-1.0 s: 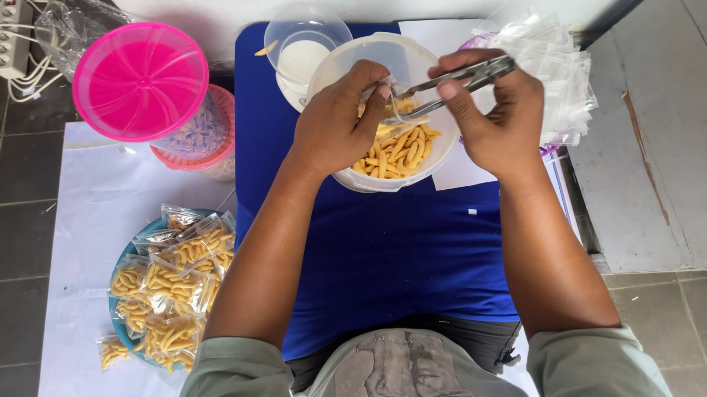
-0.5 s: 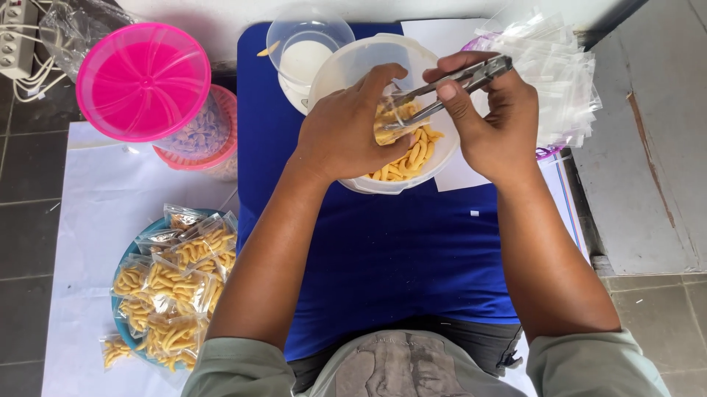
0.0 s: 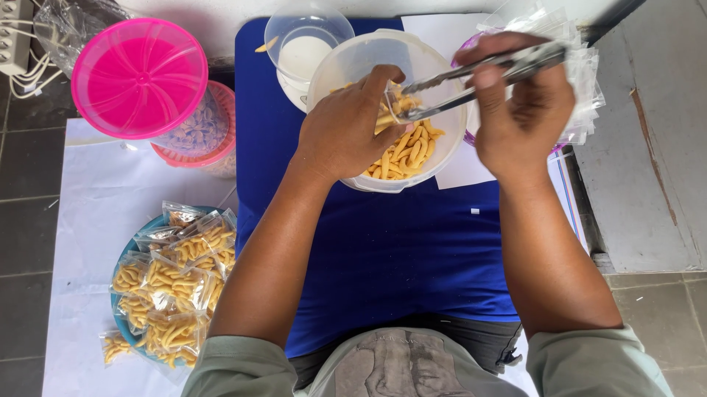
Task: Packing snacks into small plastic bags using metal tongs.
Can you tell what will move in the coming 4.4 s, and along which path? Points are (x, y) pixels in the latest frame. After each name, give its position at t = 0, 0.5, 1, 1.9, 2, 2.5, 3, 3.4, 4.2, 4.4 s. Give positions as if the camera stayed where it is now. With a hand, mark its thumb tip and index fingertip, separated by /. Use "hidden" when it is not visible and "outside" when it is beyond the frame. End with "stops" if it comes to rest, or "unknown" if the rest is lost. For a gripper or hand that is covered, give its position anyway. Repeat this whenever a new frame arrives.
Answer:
metal tongs: (481, 81) (505, 76) (437, 107) (447, 89) (441, 97) (433, 98) (521, 48) (452, 72) (499, 116) (516, 122)
small clear plastic bag of snacks: (394, 106) (385, 89) (387, 92) (380, 83) (381, 84) (382, 87) (387, 94) (383, 99) (373, 96) (372, 113)
left hand: (408, 124)/(396, 82) (396, 96)/(375, 59) (399, 102)/(375, 61) (392, 90)/(366, 56) (396, 93)/(369, 59) (399, 94)/(367, 58) (405, 103)/(379, 70) (405, 110)/(380, 74) (396, 78)/(356, 43) (368, 76)/(351, 52)
right hand: (482, 66)/(484, 49) (518, 52)/(514, 51) (416, 97)/(434, 100) (434, 74)/(446, 73) (425, 83)/(436, 89) (417, 87)/(430, 90) (559, 27)/(551, 37) (452, 49)/(458, 55) (537, 90)/(527, 137) (575, 92)/(537, 109)

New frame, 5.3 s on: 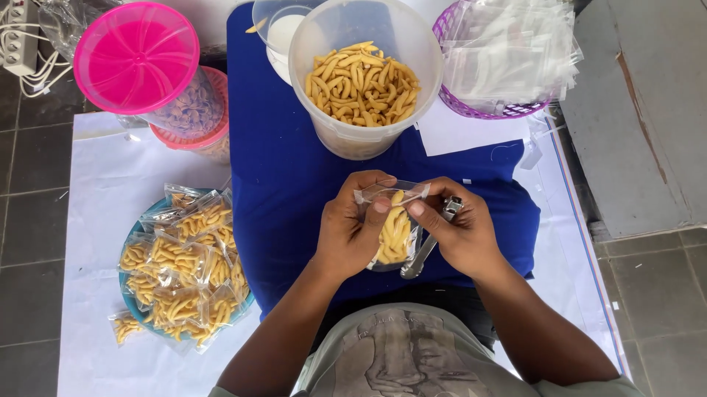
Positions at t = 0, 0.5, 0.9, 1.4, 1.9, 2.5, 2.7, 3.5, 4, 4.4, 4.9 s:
metal tongs: (432, 239) (452, 232) (442, 238) (450, 213) (454, 208) (444, 218) (454, 216) (448, 220) (445, 216) (442, 229) (447, 208)
small clear plastic bag of snacks: (392, 224) (386, 235) (388, 242) (392, 218) (391, 207) (392, 212) (394, 211) (394, 214) (397, 212) (391, 226) (389, 209)
left hand: (383, 198)/(389, 184) (397, 228)/(392, 196) (395, 235)/(402, 199) (395, 203)/(402, 193) (403, 199)/(406, 187) (396, 209)/(396, 204) (395, 213)/(394, 207) (393, 215)/(395, 208) (391, 215)/(394, 203) (385, 225)/(391, 222) (375, 213)/(382, 205)
right hand: (412, 203)/(414, 199) (412, 220)/(402, 210) (405, 249)/(377, 235) (410, 203)/(409, 190) (415, 201)/(415, 200) (412, 206)/(413, 200) (416, 206)/(417, 202) (404, 212)/(405, 210) (404, 212)/(405, 205) (400, 225)/(401, 223) (405, 208)/(407, 207)

